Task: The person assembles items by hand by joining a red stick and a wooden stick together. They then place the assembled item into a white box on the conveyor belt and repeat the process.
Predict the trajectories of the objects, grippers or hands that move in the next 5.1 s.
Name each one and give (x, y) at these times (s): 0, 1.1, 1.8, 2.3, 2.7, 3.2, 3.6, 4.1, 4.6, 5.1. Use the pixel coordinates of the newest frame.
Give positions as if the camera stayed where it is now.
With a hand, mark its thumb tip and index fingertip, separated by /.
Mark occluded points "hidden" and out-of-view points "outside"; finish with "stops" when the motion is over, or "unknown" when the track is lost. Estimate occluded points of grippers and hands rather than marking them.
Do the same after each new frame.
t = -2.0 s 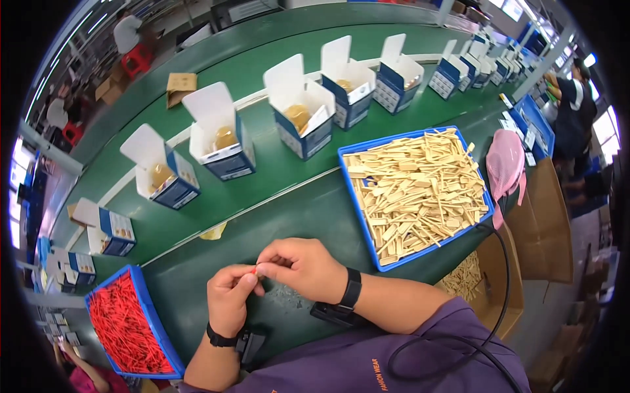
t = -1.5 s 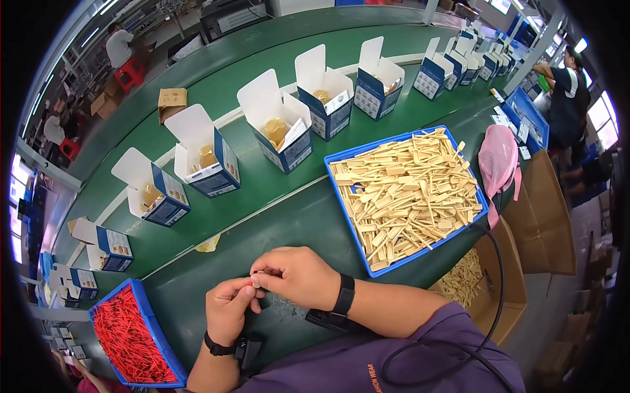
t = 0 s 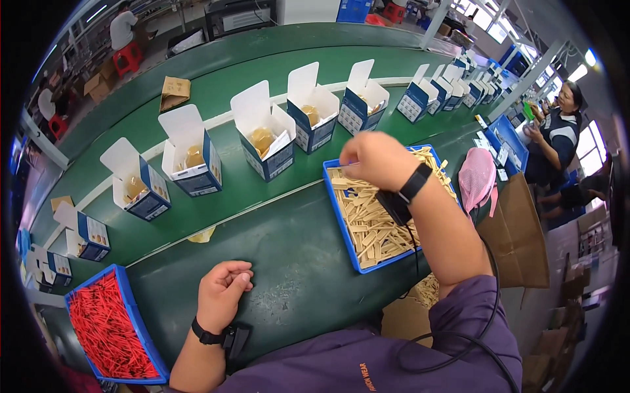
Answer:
wooden paddle stick: hidden (261, 254) (260, 268) (257, 263) (256, 254) (255, 243) (258, 250) (252, 260) (257, 283) (357, 157)
red stick: hidden hidden hidden hidden hidden hidden (248, 261) (246, 267) (254, 284) (355, 151)
left hand: (245, 276)/(245, 265) (122, 334)/(118, 328) (192, 280)/(185, 263) (247, 250)/(250, 253) (241, 249)/(249, 258) (244, 254)/(249, 263) (247, 262)/(251, 262) (243, 270)/(248, 269) (247, 286)/(251, 282) (249, 274)/(253, 266)
right hand: (347, 164)/(347, 159) (259, 257)/(251, 259) (257, 261)/(249, 258) (258, 236)/(253, 236) (247, 241)/(245, 242) (251, 245)/(249, 246) (253, 252)/(252, 254) (253, 257)/(253, 258) (256, 278)/(254, 276) (379, 154)/(379, 161)

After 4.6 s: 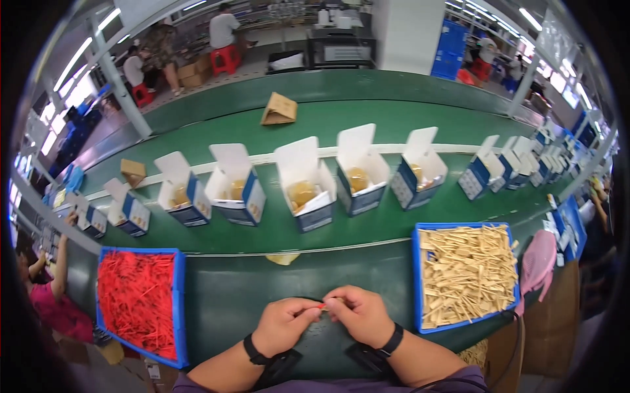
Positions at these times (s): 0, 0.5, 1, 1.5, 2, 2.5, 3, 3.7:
wooden paddle stick: (326, 308) (453, 222) (526, 178) (508, 180) (475, 185) (417, 253) (341, 317) (388, 187)
red stick: (322, 308) (453, 216) (526, 174) (520, 176) (473, 177) (317, 295) (343, 310) (386, 182)
left hand: (315, 307)/(319, 305) (321, 298)/(327, 292) (322, 293)/(325, 290) (316, 294)/(319, 291) (322, 300)/(327, 294) (313, 300)/(321, 295) (333, 318)/(343, 314) (332, 310)/(338, 301)
right hand: (328, 303)/(325, 301) (472, 224)/(469, 229) (531, 180)/(530, 184) (528, 173)/(528, 178) (490, 182)/(490, 186) (329, 294)/(330, 287) (345, 309)/(341, 305) (390, 177)/(393, 175)

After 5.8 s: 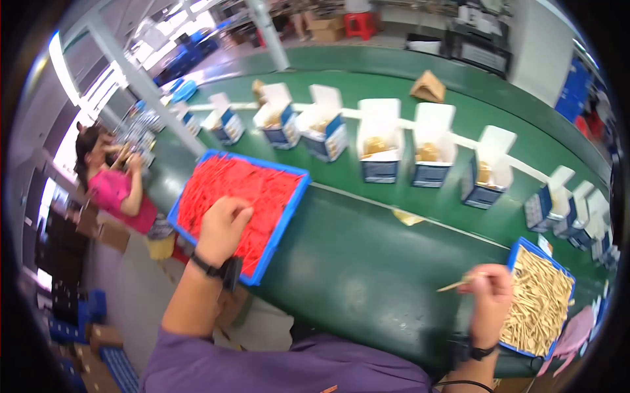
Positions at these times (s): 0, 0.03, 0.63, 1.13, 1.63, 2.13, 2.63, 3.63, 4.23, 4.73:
wooden paddle stick: (457, 285) (451, 277) (438, 254) (508, 220) hidden hidden hidden hidden hidden hidden
red stick: hidden hidden (433, 252) (507, 216) hidden hidden hidden hidden hidden hidden
wooden paddle stick: hidden hidden hidden hidden hidden hidden (537, 247) (427, 291) (447, 287) (447, 270)
red stick: hidden hidden hidden hidden hidden hidden hidden (248, 202) (452, 269) (440, 263)
left hand: (248, 208)/(245, 205) (255, 206)/(252, 204) (422, 260)/(424, 263) (412, 264)/(419, 263) (413, 270)/(420, 264) (420, 273)/(426, 266) (296, 215)/(298, 201) (247, 205)/(243, 199) (441, 279)/(440, 284) (432, 269)/(435, 275)
right hand: (481, 274)/(482, 270) (469, 271)/(470, 266) (446, 248)/(442, 246) (530, 220)/(528, 219) (531, 183)/(531, 183) (544, 219)/(546, 219) (535, 247)/(536, 243) (426, 289)/(425, 274) (442, 280)/(450, 262) (447, 272)/(448, 257)

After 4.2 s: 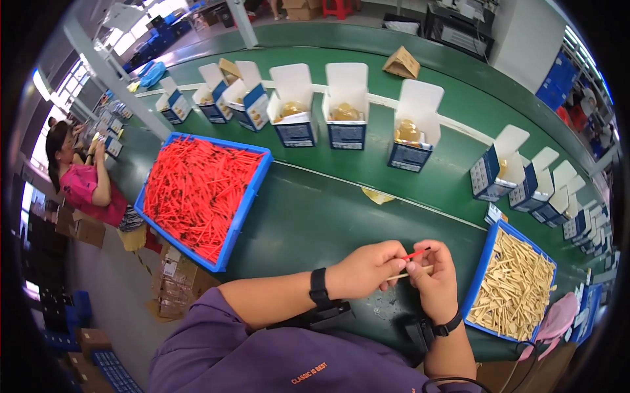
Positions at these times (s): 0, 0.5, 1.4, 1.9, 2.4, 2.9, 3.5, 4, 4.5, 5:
wooden paddle stick: (409, 273) (410, 255) (530, 167) hidden hidden hidden hidden hidden hidden hidden
red stick: (415, 254) (402, 247) (531, 164) hidden hidden hidden hidden hidden hidden hidden
small white and blue packet: (496, 214) (496, 214) (496, 214) (496, 214) (496, 214) (461, 199) (451, 195) (462, 194) (522, 169) hidden
left hand: (402, 265)/(402, 270) (393, 254)/(398, 259) (394, 260)/(399, 253) (395, 261)/(400, 254) (392, 264)/(399, 258) stops
right hand: (404, 266)/(412, 246) (410, 257)/(411, 241) (540, 167)/(540, 168) (518, 171)/(516, 167) (494, 192)/(496, 187) (475, 202)/(471, 187) (464, 202)/(460, 184) (479, 192)/(474, 182) (533, 171)/(531, 164) (530, 189)/(527, 180)

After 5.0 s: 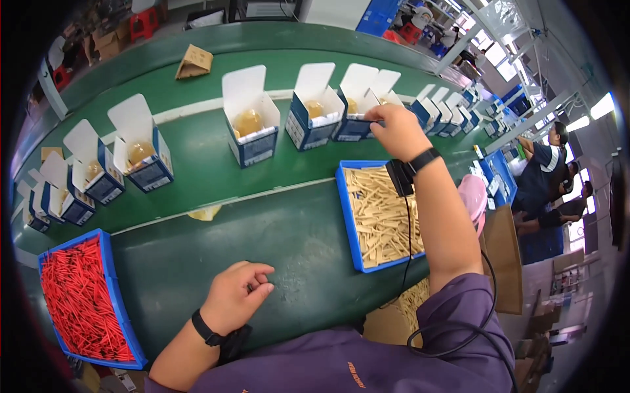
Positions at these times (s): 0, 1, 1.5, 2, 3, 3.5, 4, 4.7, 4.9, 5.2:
wooden paddle stick: hidden (313, 246) (262, 295) (287, 232) (341, 110) hidden hidden hidden hidden hidden
red stick: hidden hidden hidden (232, 258) (342, 105) hidden hidden hidden hidden hidden
wooden paddle stick: hidden hidden hidden hidden hidden hidden hidden hidden (357, 171) (271, 214)
left hand: (267, 287)/(267, 272) (89, 321)/(83, 314) (96, 318)/(100, 315) (235, 262)/(236, 254) (247, 267)/(251, 255) (249, 269)/(251, 259) (115, 295)/(112, 278) (91, 304)/(87, 300) (84, 298)/(82, 295) (85, 332)/(80, 324)
right hand: (373, 125)/(366, 118) (321, 234)/(312, 224) (264, 279)/(257, 273) (244, 265)/(239, 255) (353, 103)/(358, 103) (304, 122)/(308, 123) (366, 175)/(368, 170) (366, 181)/(362, 177) (368, 173)/(363, 165) (309, 220)/(298, 209)

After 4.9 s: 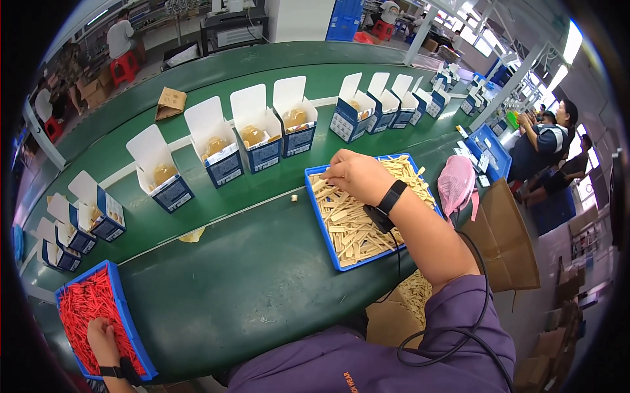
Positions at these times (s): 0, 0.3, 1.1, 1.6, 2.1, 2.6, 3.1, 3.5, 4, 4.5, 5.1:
wooden paddle stick: (321, 182) (236, 235) (248, 258) (266, 216) (272, 143) hidden hidden hidden hidden hidden hidden
red stick: hidden hidden (237, 261) (265, 211) (270, 139) hidden hidden hidden hidden hidden hidden
wooden paddle stick: hidden (234, 215) (234, 215) (234, 215) (234, 215) (234, 215) (220, 242) (206, 324) (235, 288) (233, 274) (253, 218)
red stick: hidden hidden hidden hidden hidden hidden hidden hidden hidden (223, 274) (260, 220)
left hand: (105, 330)/(102, 327) (106, 354)/(102, 347) (234, 275)/(241, 275) (244, 277)/(250, 269) (246, 279)/(248, 269) (237, 285)/(238, 276) (160, 355)/(151, 345) (132, 347)/(128, 339) (113, 311)/(112, 307) (215, 280)/(224, 281) (222, 281)/(230, 276)
right hand: (332, 181)/(326, 175) (269, 235)/(259, 227) (247, 259)/(241, 255) (282, 194)/(285, 194) (272, 131)/(278, 131) (247, 141)/(258, 139) (243, 221)/(246, 217) (242, 294)/(239, 285) (245, 287)/(240, 277) (230, 276)/(226, 273) (281, 206)/(281, 205)

